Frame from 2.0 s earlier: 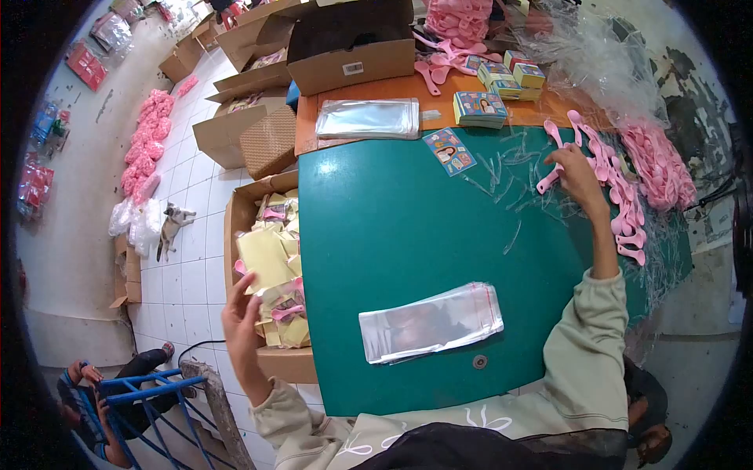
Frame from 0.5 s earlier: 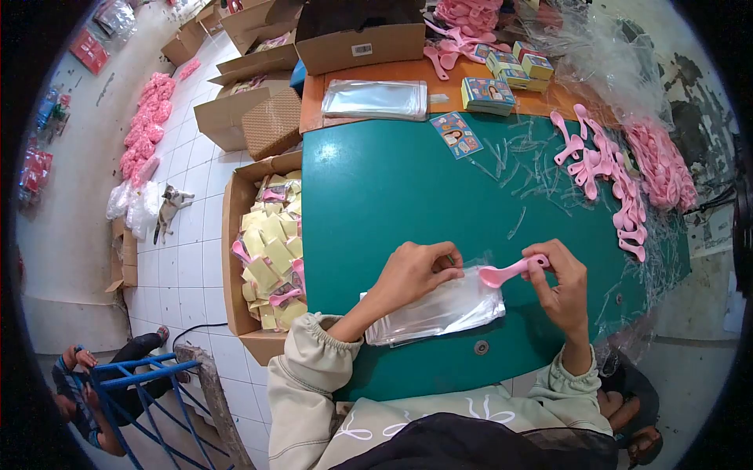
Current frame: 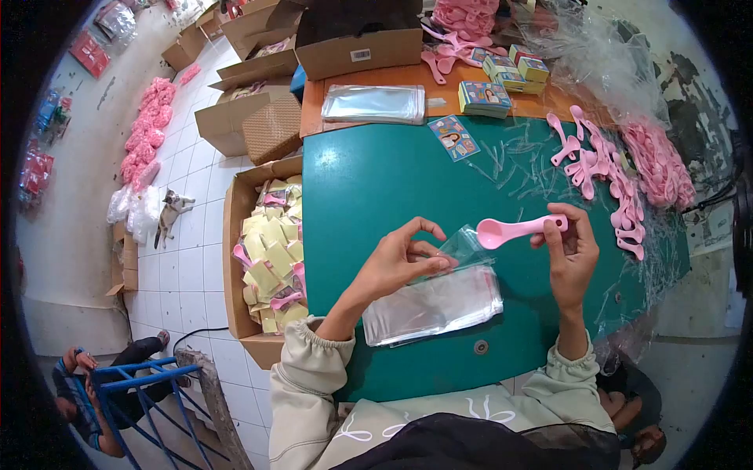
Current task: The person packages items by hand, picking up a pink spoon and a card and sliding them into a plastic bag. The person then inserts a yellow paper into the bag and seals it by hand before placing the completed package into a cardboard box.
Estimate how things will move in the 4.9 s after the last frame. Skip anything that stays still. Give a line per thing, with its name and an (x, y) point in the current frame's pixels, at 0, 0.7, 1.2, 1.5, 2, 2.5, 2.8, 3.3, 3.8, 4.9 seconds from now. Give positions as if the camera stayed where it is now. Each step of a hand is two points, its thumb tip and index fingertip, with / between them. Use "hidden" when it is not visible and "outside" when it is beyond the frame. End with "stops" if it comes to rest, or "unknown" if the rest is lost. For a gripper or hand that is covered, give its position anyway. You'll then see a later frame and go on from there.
pink plastic spoon: (520, 229) (442, 243) (413, 239) (408, 237) (422, 235) (431, 262) (431, 270) (433, 245) (450, 216) hidden
clear plastic bag: (453, 256) (451, 221) (418, 202) (426, 202) (449, 216) (450, 237) (453, 249) (451, 236) (460, 212) (424, 209)
picture card with yellow back: (454, 139) (454, 139) (449, 136) (447, 140) (481, 162) (457, 230) (453, 245) (449, 231) (451, 204) (421, 194)
left hand: (445, 260)/(441, 241) (439, 220)/(458, 228) (403, 191)/(422, 191) (405, 193)/(420, 191) (424, 203)/(437, 202) (449, 231)/(453, 195) (449, 245)/(447, 189) (419, 244)/(418, 188) (408, 227)/(394, 180) (414, 242)/(400, 212)
right hand: (547, 223)/(547, 209) (483, 226)/(480, 209) (455, 148)/(467, 134) (465, 151)/(461, 130) (510, 164)/(491, 130) (472, 234)/(463, 203) (469, 251)/(465, 238) (474, 224)/(483, 223) (475, 208)/(483, 203) (441, 258)/(438, 242)

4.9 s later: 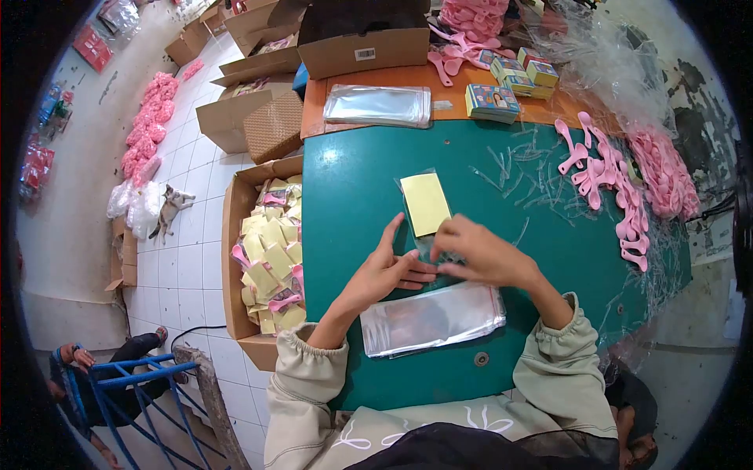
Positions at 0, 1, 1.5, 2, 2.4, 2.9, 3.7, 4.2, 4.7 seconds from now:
pink plastic spoon: (574, 156) (574, 156) (574, 156) (574, 156) (574, 156) (574, 156) (589, 148) (544, 230) (513, 289)
left hand: (416, 252)/(402, 220) (418, 254)/(403, 220) (415, 251)/(421, 247) (419, 255)/(412, 251) (420, 247)/(410, 238) (417, 250)/(408, 222) (271, 258)/(265, 240) (461, 296)/(457, 278) (455, 289)/(451, 280)
right hand: (445, 270)/(442, 253) (519, 223)/(517, 217) (453, 247)/(451, 232) (455, 247)/(456, 240) (453, 229)/(459, 226) (455, 234)/(449, 221) (585, 139)/(586, 125) (562, 206)/(567, 202) (532, 267)/(539, 256)

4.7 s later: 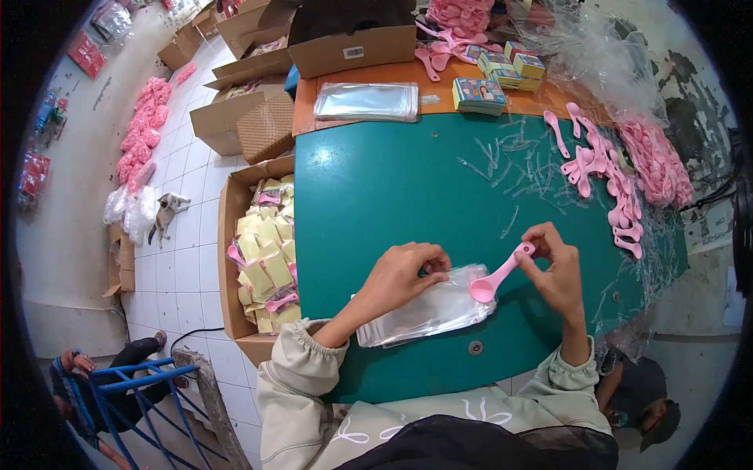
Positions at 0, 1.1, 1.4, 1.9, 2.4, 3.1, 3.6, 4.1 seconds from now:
pink plastic spoon: (501, 273) (468, 249) (404, 249) (392, 233) (405, 249) (410, 228) (418, 228) (415, 224)
clear plastic bag: (433, 302) (462, 254) (424, 215) (415, 200) (430, 222) (430, 217) stops
picture card with yellow back: (479, 90) (479, 90) (479, 90) (481, 91) (459, 208) (433, 210) (425, 214) (420, 211)
left hand: (445, 277)/(441, 268) (445, 253)/(453, 257) (406, 203)/(428, 213) (390, 194)/(412, 198) (415, 219)/(427, 221) (390, 236)/(390, 197) (387, 228)/(394, 205) (387, 224)/(397, 216)
right hand: (521, 252)/(528, 241) (495, 231)/(510, 214) (493, 183)/(457, 191) (500, 83)/(510, 85) (487, 201)/(488, 190) (459, 212)/(479, 206) (454, 209)/(463, 208) (448, 199)/(460, 206)

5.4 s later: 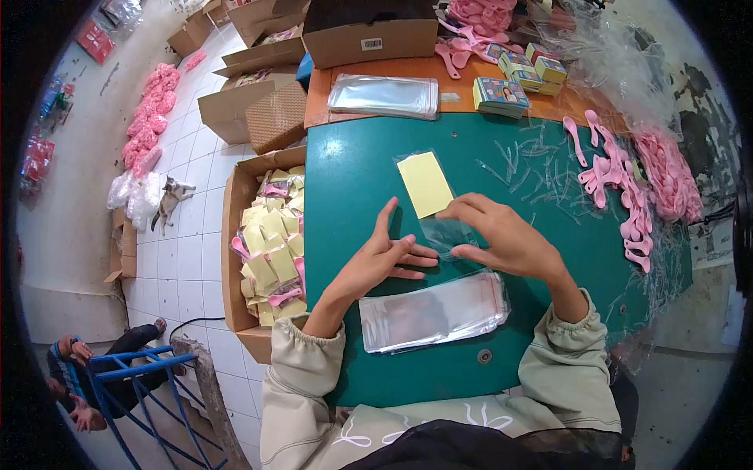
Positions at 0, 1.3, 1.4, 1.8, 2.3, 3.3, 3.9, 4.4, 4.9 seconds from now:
pink plastic spoon: hidden hidden hidden hidden (441, 224) (449, 227) (430, 234) hidden hidden
clear plastic bag: (433, 202) (430, 208) (430, 208) (426, 210) (426, 211) (430, 199) (416, 202) hidden hidden
pink plastic spoon: (574, 139) (574, 139) (574, 139) (574, 139) (574, 139) (574, 139) (574, 139) (579, 118) (529, 161)
left hand: (413, 235)/(398, 207) (419, 252)/(401, 197) (418, 249)/(400, 196) (419, 242)/(395, 195) (421, 237)/(428, 234) (424, 231)/(414, 222) (403, 228)/(398, 203) (246, 301)/(228, 291) (453, 284)/(447, 270)
right hand: (458, 250)/(447, 221) (443, 270)/(446, 260) (444, 270)/(447, 261) (438, 275)/(441, 267) (580, 176)/(573, 152) (456, 216)/(459, 217) (469, 208)/(463, 197) (579, 125)/(582, 118) (560, 173)/(547, 154)

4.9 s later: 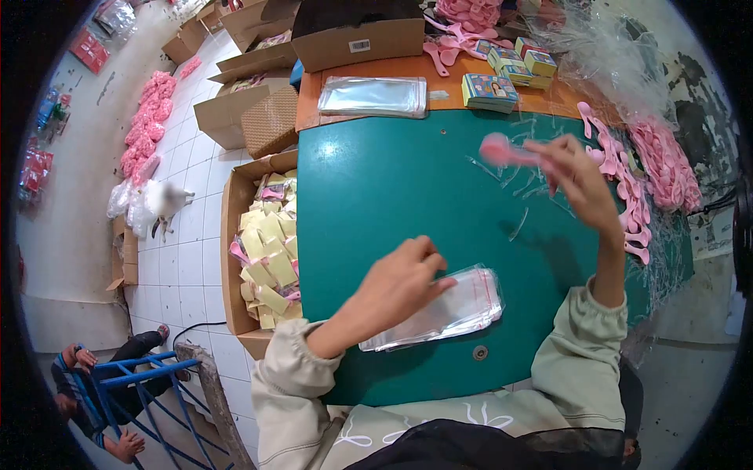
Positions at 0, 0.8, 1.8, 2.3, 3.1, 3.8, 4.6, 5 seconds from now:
pink plastic spoon: (515, 154) (500, 219) (376, 252) (374, 249) (390, 273) (398, 282) (407, 240) (416, 230)
clear plastic bag: (441, 307) (438, 278) (416, 230) (415, 227) (432, 243) (436, 255) (437, 225) (436, 216)
picture card with yellow back: (489, 88) (489, 88) (489, 88) (495, 83) (465, 223) (446, 249) (429, 219) (429, 210)
left hand: (443, 281)/(437, 267) (436, 256)/(428, 243) (403, 211)/(428, 222) (404, 205)/(427, 212) (416, 224)/(427, 229) (436, 242)/(445, 220) (396, 234)/(391, 200) (395, 225)/(396, 199)
right hand: (549, 165)/(535, 146) (522, 200)/(531, 186) (479, 141)/(448, 157) (515, 77)/(521, 72) (500, 203)/(496, 195) (460, 248)/(470, 231) (463, 218)/(466, 214) (454, 201)/(467, 205)

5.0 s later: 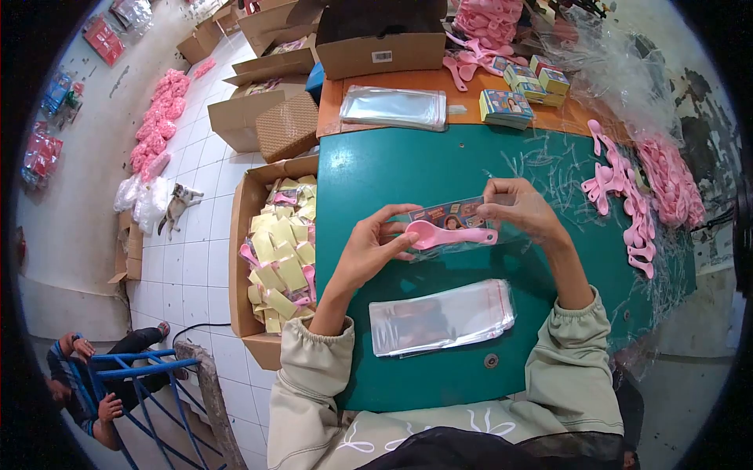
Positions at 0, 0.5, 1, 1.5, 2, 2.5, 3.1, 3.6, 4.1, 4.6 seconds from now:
pink plastic spoon: (451, 235) (455, 227) (439, 216) (437, 220) (435, 225) (440, 219) (443, 224) (441, 229) (439, 233) hidden
clear plastic bag: (459, 226) (463, 218) (423, 202) (423, 204) (422, 212) (426, 210) (425, 201) (423, 205) (420, 207) (282, 273)
picture card with yellow back: (449, 220) (450, 211) (418, 182) (419, 190) (418, 195) (420, 191) (422, 195) (420, 199) (419, 203) (278, 270)
left hand: (417, 233)/(418, 208) (412, 229)/(404, 201) (414, 236)/(405, 209) (418, 249)/(398, 208) (411, 244)/(403, 207) (418, 237)/(433, 234) (420, 241)/(416, 237) (415, 233)/(404, 230) (411, 239)/(405, 212) (262, 287)/(249, 270)
right hand: (476, 212)/(487, 216) (480, 212)/(483, 213) (447, 246)/(440, 227) (432, 263)/(433, 250) (475, 272)/(476, 263) (467, 243)/(464, 202) (455, 227)/(456, 222) (449, 219)/(451, 220) (449, 222)/(443, 209) (595, 142)/(600, 141)

